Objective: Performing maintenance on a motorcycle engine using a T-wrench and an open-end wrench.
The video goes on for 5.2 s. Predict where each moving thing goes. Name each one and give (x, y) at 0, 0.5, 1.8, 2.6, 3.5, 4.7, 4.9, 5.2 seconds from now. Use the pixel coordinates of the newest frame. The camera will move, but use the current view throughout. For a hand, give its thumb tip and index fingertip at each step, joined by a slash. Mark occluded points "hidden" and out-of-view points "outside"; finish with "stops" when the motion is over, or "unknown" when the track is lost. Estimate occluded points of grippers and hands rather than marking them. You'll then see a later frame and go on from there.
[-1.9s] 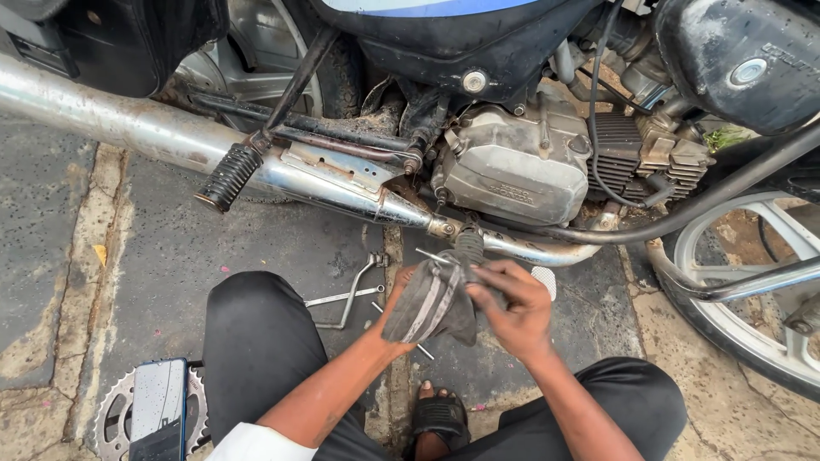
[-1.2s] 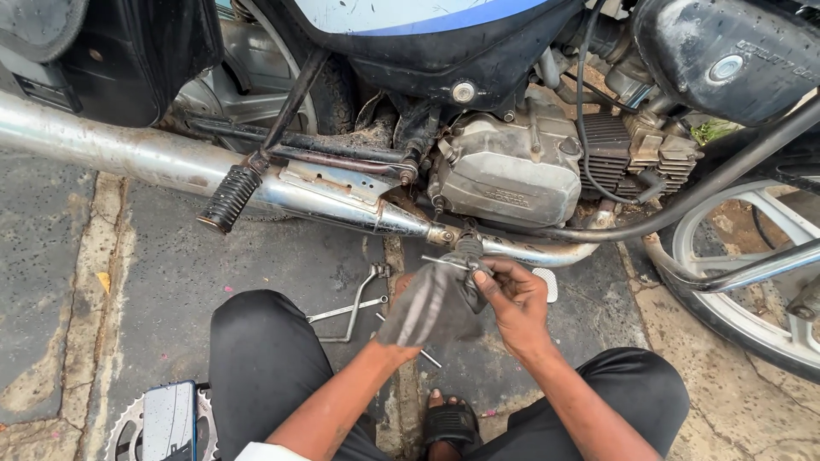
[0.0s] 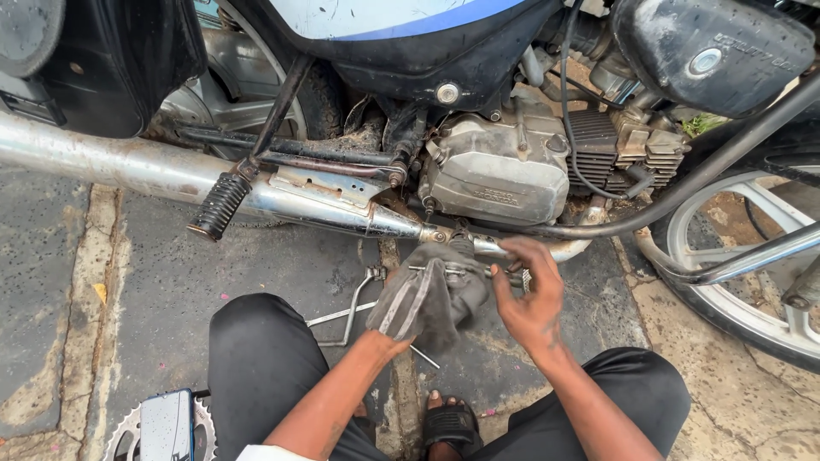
grey striped rag: (430, 297) (426, 306) (411, 298) (408, 300) (446, 309) (416, 371) (418, 369) (427, 372)
long engine bolt: (448, 269) (479, 295) (469, 269) (469, 286) (483, 275) (558, 220) (552, 222) hidden
left hand: (427, 279)/(437, 271) (439, 280)/(457, 276) (436, 273)/(447, 263) (444, 285)/(450, 273) (472, 296)/(475, 294) (411, 336)/(414, 337) (407, 345)/(408, 344) (370, 347)/(366, 342)
right hand: (491, 271)/(497, 250) (470, 298)/(473, 290) (478, 279)/(481, 268) (474, 287)/(472, 296) (491, 276)/(494, 262) (558, 226)/(569, 221) (549, 223)/(554, 215) (566, 218)/(570, 208)

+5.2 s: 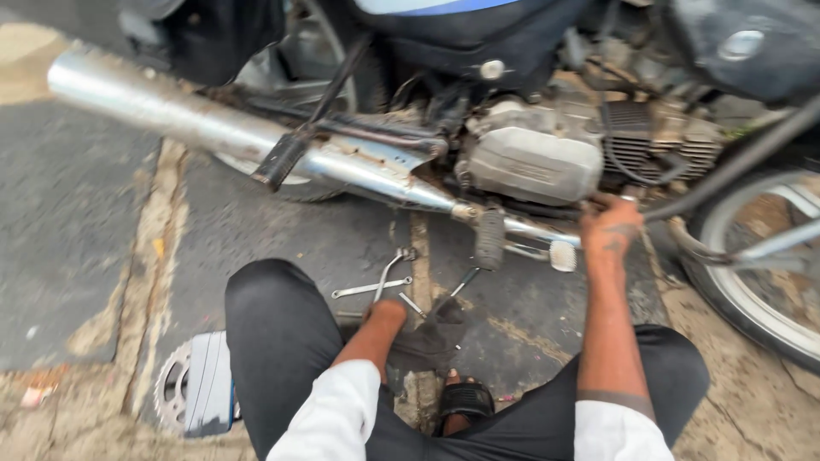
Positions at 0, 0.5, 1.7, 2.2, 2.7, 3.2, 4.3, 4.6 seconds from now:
T-handle socket wrench: (448, 297) (448, 297) (561, 358) (592, 317) (592, 299) (597, 295) (611, 303) (607, 305)
left hand: (388, 327)/(384, 322) (423, 313)/(423, 310) (563, 330)/(587, 318) (582, 304)/(592, 295) (577, 286)/(592, 281) (585, 307)/(601, 297) (593, 324)/(610, 341) (587, 318)/(599, 336)
right hand: (585, 207)/(590, 197) (584, 214)/(593, 201) (563, 337)/(554, 334) (564, 359)/(582, 347) (564, 355)/(591, 321) (592, 359)/(596, 316) (580, 334)/(605, 314) (582, 340)/(608, 328)

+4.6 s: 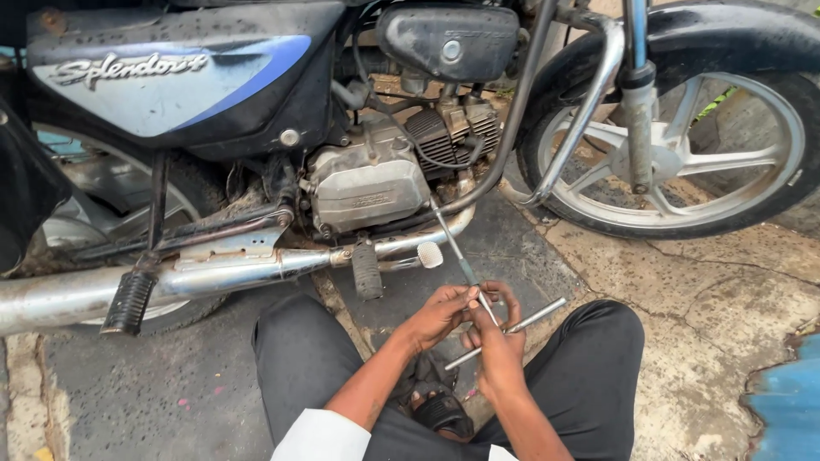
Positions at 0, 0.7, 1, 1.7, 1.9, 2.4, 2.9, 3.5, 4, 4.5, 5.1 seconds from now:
T-handle socket wrench: (469, 275) (463, 272) (470, 270) (463, 268) (464, 267) (467, 268) (461, 262) stops
left hand: (474, 291)/(492, 299) (471, 295)/(487, 290) (479, 300)/(493, 293) (477, 301)/(489, 296) (484, 311)/(496, 305) (483, 309)/(496, 303) (480, 300)/(492, 295) (478, 291)/(490, 291) (484, 297)/(497, 288) (478, 290)/(491, 282) (485, 298)/(498, 285)
right hand: (477, 311)/(495, 290) (487, 337)/(492, 319) (496, 323)/(499, 324) (493, 335)/(498, 330) (495, 332)/(494, 332) (497, 341)/(501, 324) (500, 337)/(498, 321) (498, 329)/(505, 322) (503, 333)/(505, 317) (496, 351)/(510, 329) (497, 332)/(501, 313)

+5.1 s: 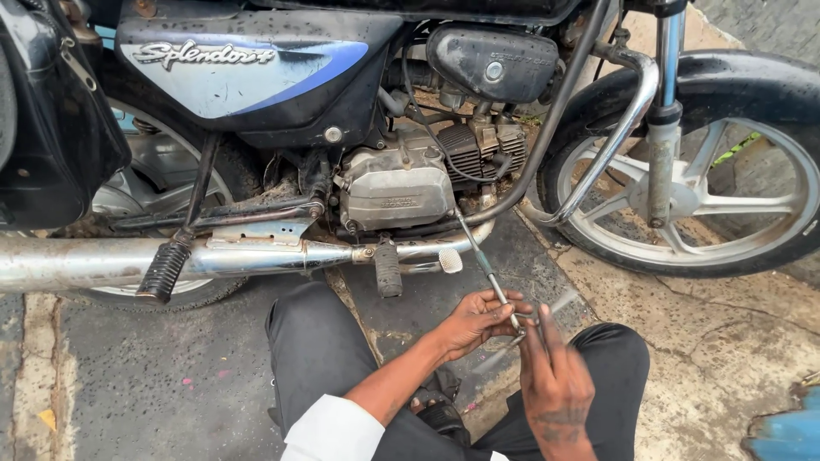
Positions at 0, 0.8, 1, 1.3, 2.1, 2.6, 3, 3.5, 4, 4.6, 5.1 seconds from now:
T-handle socket wrench: (488, 270) (472, 272) (468, 273) (465, 274) (461, 260) (467, 254) (538, 226) (478, 247) (386, 326) (362, 353) (362, 353)
silver ring spanner: hidden hidden hidden hidden hidden (324, 353) (324, 353) (324, 353) (324, 353) (324, 353) (347, 328)
bent metal kick-start lever: hidden hidden hidden hidden hidden (331, 324) (331, 324) (331, 324) (320, 296) (356, 319) (338, 304)
left hand: (509, 306)/(522, 295) (498, 304)/(512, 292) (495, 302)/(508, 293) (492, 305)/(505, 292) (498, 313)/(514, 351) (486, 327)/(475, 311) (486, 295)/(466, 284) (529, 286)/(516, 235) (334, 288)/(328, 299) (363, 323)/(349, 314) (353, 310)/(334, 300)
right hand: (521, 339)/(527, 321) (515, 357)/(532, 330) (518, 355)/(526, 327) (505, 343)/(521, 348) (516, 317)/(522, 303) (496, 330)/(532, 318) (495, 327)/(528, 317) (490, 325)/(511, 292) (413, 355)/(414, 359) (379, 370)/(378, 361) (373, 361)/(371, 353)

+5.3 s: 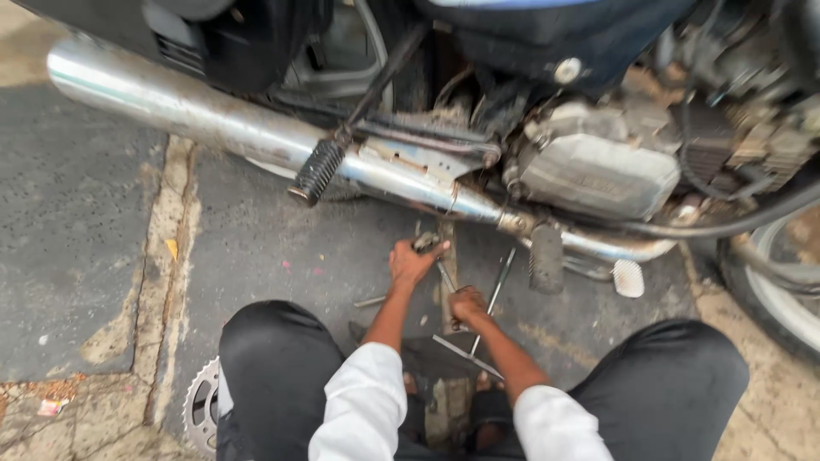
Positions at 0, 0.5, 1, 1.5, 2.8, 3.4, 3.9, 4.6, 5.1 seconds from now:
silver ring spanner: (450, 284) (472, 313) (497, 318) (476, 302) (453, 311) (469, 303) (472, 287) (515, 349) (533, 351)
bent metal kick-start lever: (404, 266) (404, 239) (415, 293) (433, 315) (407, 328) (378, 277) (390, 284) (407, 270) (413, 271)
left hand: (451, 246)/(423, 237) (429, 218)/(413, 224) (395, 214)/(423, 224) (426, 234)/(448, 240) (457, 265)/(432, 266) (447, 279)/(427, 246) (461, 285)/(444, 260) (440, 271)/(429, 264) (450, 276)/(436, 275)
right hand: (451, 297)/(449, 302) (462, 292)/(448, 290) (468, 277)/(453, 261) (462, 266)/(448, 270) (446, 301)/(461, 293) (446, 296)/(449, 289) (455, 279)/(451, 275) (452, 294)/(435, 276) (456, 297)/(440, 298)

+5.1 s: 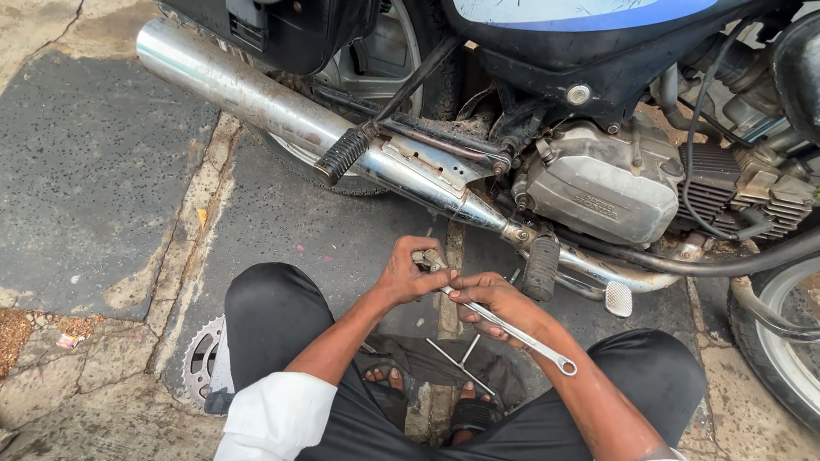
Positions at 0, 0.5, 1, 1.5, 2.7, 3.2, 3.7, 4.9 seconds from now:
silver ring spanner: (510, 329) (511, 339) (475, 329) (518, 327) (478, 337) (517, 318) (443, 317) (448, 326)
bent metal kick-start lever: (419, 261) (414, 266) (421, 276) (431, 262) (432, 281) (439, 281) (433, 270) (441, 261)
left hand: (453, 273)/(440, 271) (464, 262)/(438, 265) (418, 226)/(416, 241) (461, 262)/(450, 265) (430, 234)/(428, 254) (457, 257)/(451, 258) (441, 234)/(438, 247) (459, 239)/(455, 251)
right hand: (455, 292)/(440, 292) (456, 292)/(445, 293) (456, 275)/(450, 259) (471, 285)/(459, 286) (467, 271)/(464, 272) (473, 271)/(465, 277) (444, 258)/(442, 254) (460, 271)/(462, 266)

